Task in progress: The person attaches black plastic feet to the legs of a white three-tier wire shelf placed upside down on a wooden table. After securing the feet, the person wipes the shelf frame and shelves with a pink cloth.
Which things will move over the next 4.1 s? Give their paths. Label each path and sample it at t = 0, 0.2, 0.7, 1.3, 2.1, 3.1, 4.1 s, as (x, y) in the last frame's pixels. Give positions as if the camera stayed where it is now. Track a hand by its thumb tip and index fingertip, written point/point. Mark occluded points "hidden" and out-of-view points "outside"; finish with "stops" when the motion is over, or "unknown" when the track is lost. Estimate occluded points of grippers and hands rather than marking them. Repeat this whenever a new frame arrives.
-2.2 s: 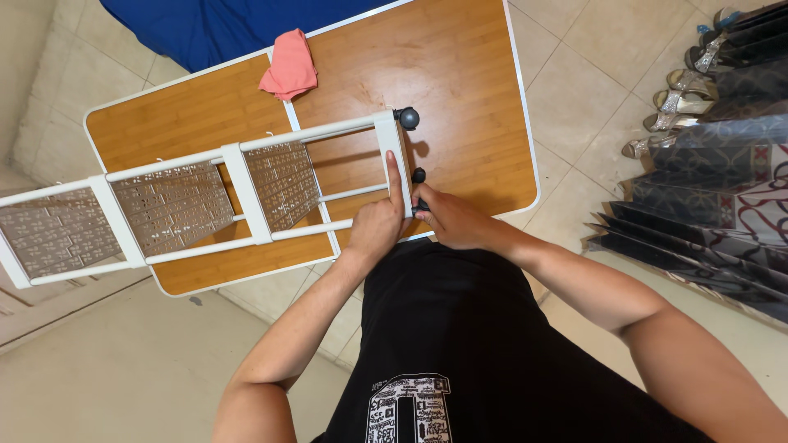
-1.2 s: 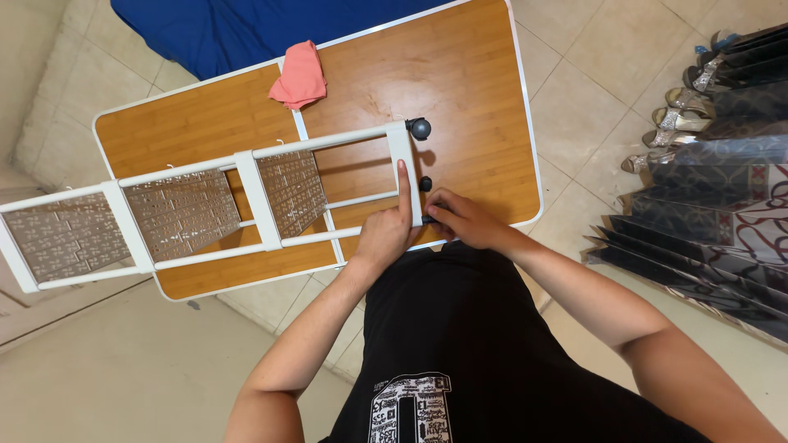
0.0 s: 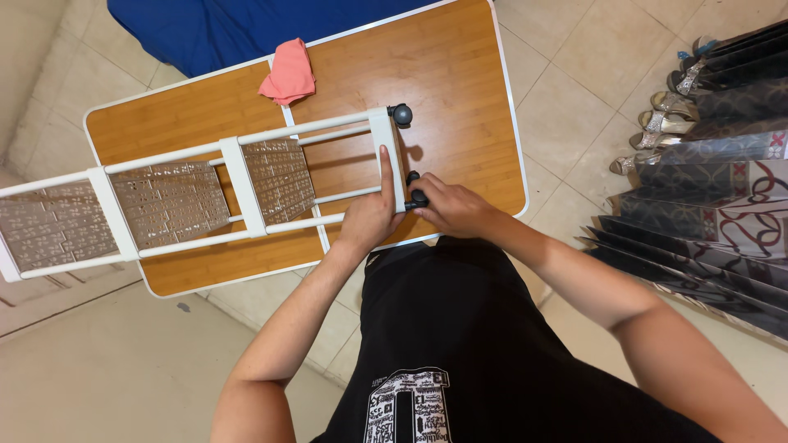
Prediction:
white tiered shelf rack: (197, 197) (198, 198) (200, 196) (202, 191) (204, 192) (192, 198) (180, 205)
black caster wheel: (419, 199) (415, 202) (413, 202) (413, 203) (412, 198) (413, 203) (402, 200)
left hand: (404, 210)/(377, 152) (406, 209)/(378, 153) (406, 208)/(380, 153) (405, 212)/(379, 155) (406, 207)/(376, 152) (403, 202)/(376, 152) (393, 197)/(365, 143)
right hand: (418, 214)/(416, 190) (415, 214)/(411, 188) (414, 214)/(413, 196) (410, 211)/(410, 198) (406, 207)/(411, 193) (417, 212)/(409, 194) (405, 213)/(400, 196)

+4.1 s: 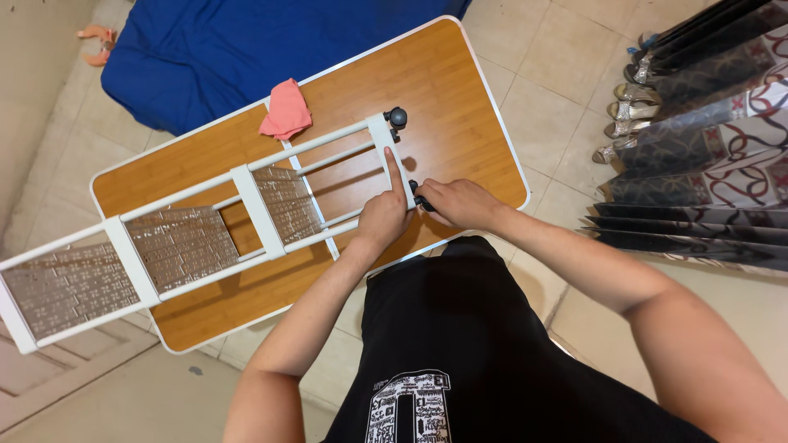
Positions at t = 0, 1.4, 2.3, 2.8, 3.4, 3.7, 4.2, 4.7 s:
white tiered shelf rack: (212, 234) (212, 234) (213, 230) (221, 226) (224, 233) (223, 231) (258, 203) (272, 205)
black caster wheel: (425, 202) (426, 193) (428, 186) (444, 188) (438, 194) (445, 190) (469, 175) (496, 158)
left hand: (413, 204)/(382, 154) (410, 204)/(385, 153) (408, 203)/(384, 147) (429, 209)/(401, 144) (223, 259)/(236, 264) (206, 281)/(214, 270) (253, 240)/(265, 239) (299, 247)/(311, 267)
right hand: (429, 214)/(423, 198) (422, 209)/(424, 197) (435, 190)/(429, 178) (440, 198)/(434, 184) (432, 194)/(426, 172) (433, 205)/(428, 165) (427, 180)/(434, 144) (356, 206)/(356, 175)

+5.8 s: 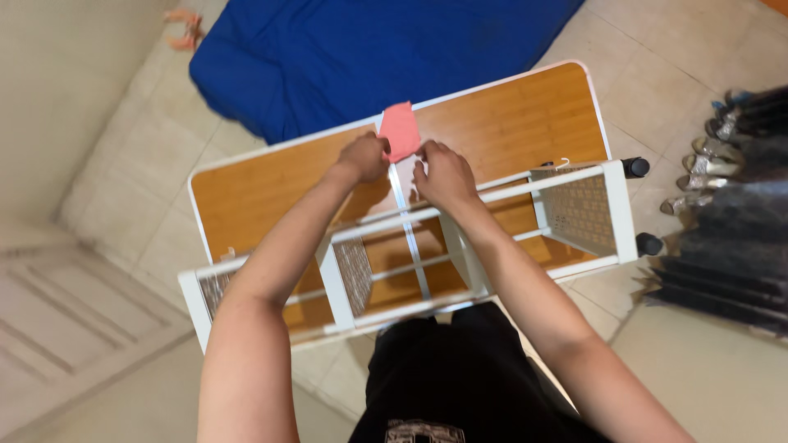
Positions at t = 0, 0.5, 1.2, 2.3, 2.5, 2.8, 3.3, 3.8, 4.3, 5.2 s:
white tiered shelf rack: (409, 255) (409, 255) (409, 255) (409, 255) (409, 255) (409, 255) (409, 255) (409, 255) (409, 255) (411, 221)
pink cloth: (399, 130) (386, 127) (396, 144) (472, 238) (494, 263) (463, 299) (419, 314) (492, 285) (521, 302) (469, 185)
black caster wheel: (649, 245) (649, 245) (649, 245) (649, 245) (649, 245) (649, 245) (649, 245) (649, 245) (649, 245) (654, 223)
left hand: (382, 157)/(387, 151) (379, 182)/(382, 166) (381, 126)/(386, 119) (433, 270)/(393, 214) (411, 299)/(386, 230) (367, 341)/(357, 331) (386, 322)/(400, 324) (359, 293)/(346, 285) (350, 289)/(346, 290) (288, 195)/(288, 187)
right hand: (417, 162)/(420, 153) (420, 153)/(417, 147) (421, 155)/(425, 125) (579, 238)/(601, 173) (592, 278)/(585, 227) (556, 311)/(566, 297) (439, 340)/(441, 315) (504, 290)/(515, 265) (501, 280)/(505, 272) (501, 150)/(485, 151)

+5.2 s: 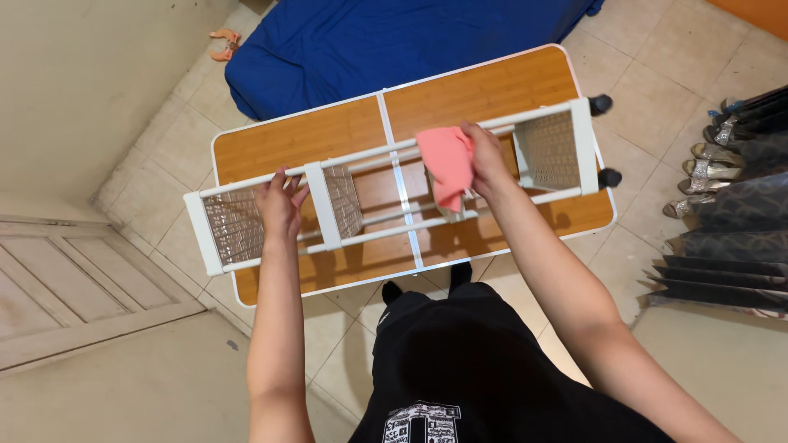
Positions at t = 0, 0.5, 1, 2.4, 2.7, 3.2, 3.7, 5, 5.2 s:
pink cloth: (446, 164) (463, 219) (461, 247) (469, 182) (451, 136) (451, 164) (451, 128) (442, 163) (442, 177)
black caster wheel: (609, 178) (579, 205) hidden hidden hidden hidden hidden hidden hidden
left hand: (280, 170)/(281, 166) (303, 226)/(294, 222) (329, 256)/(318, 251) (465, 243)/(458, 207) (477, 233)/(443, 192) (464, 221)/(439, 178) (462, 216)/(434, 183) (466, 215)/(421, 180) (466, 232)/(419, 186)
right hand: (466, 122)/(454, 126) (481, 182)/(466, 182) (476, 218)/(466, 220) (479, 203)/(470, 164) (444, 167)/(439, 130) (451, 194)/(438, 163) (444, 151)/(449, 117) (442, 189)/(427, 164) (445, 204)/(429, 175)

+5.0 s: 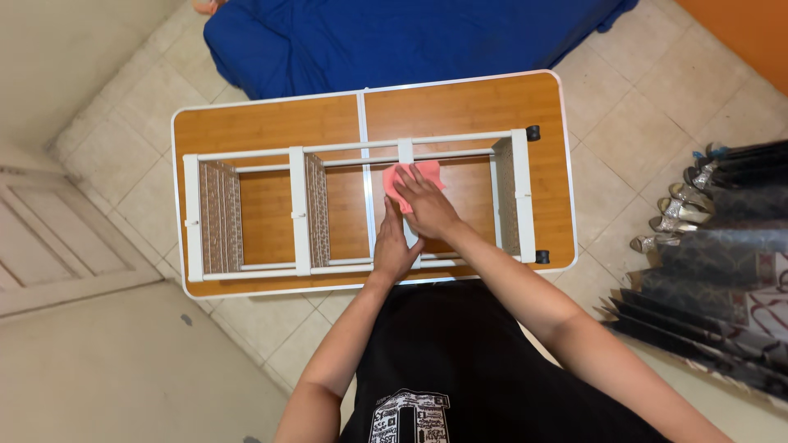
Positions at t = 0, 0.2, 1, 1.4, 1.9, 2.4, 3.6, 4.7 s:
pink cloth: (410, 181) (407, 196) (397, 226) (469, 221) (476, 240) (523, 235) (520, 190) (507, 189)
left hand: (426, 239)/(384, 198) (422, 257)/(381, 204) (370, 258)/(381, 220) (383, 256)/(384, 218) (444, 257)/(440, 219) (455, 253)/(447, 230) (494, 263)/(501, 221) (504, 261)/(488, 206)
right hand: (406, 208)/(394, 181) (406, 224)/(394, 193) (384, 257)/(387, 221) (451, 243)/(462, 213) (467, 265)/(461, 234) (523, 259)/(521, 240) (536, 197)/(531, 178) (508, 223)/(505, 188)

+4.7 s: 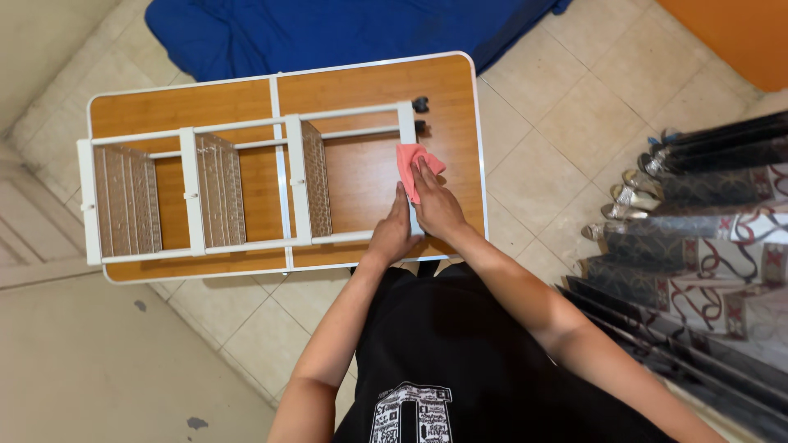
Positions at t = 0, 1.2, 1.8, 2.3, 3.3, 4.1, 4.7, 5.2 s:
pink cloth: (417, 167) (360, 213) (431, 211) (401, 224) (331, 204) (328, 136) (342, 177) (323, 237)
left hand: (421, 240)/(401, 185) (331, 227)/(324, 183) (338, 232)/(332, 192) (345, 248)/(324, 223) (310, 274)/(313, 243) (304, 258)/(305, 249) (254, 239)/(227, 205) (235, 252)/(221, 199)
right hand: (420, 201)/(416, 167) (345, 249)/(324, 221) (425, 242)/(409, 205) (401, 258)/(383, 228) (328, 221)/(316, 194) (322, 151)/(310, 131) (344, 187)/(341, 158) (305, 256)/(309, 223)

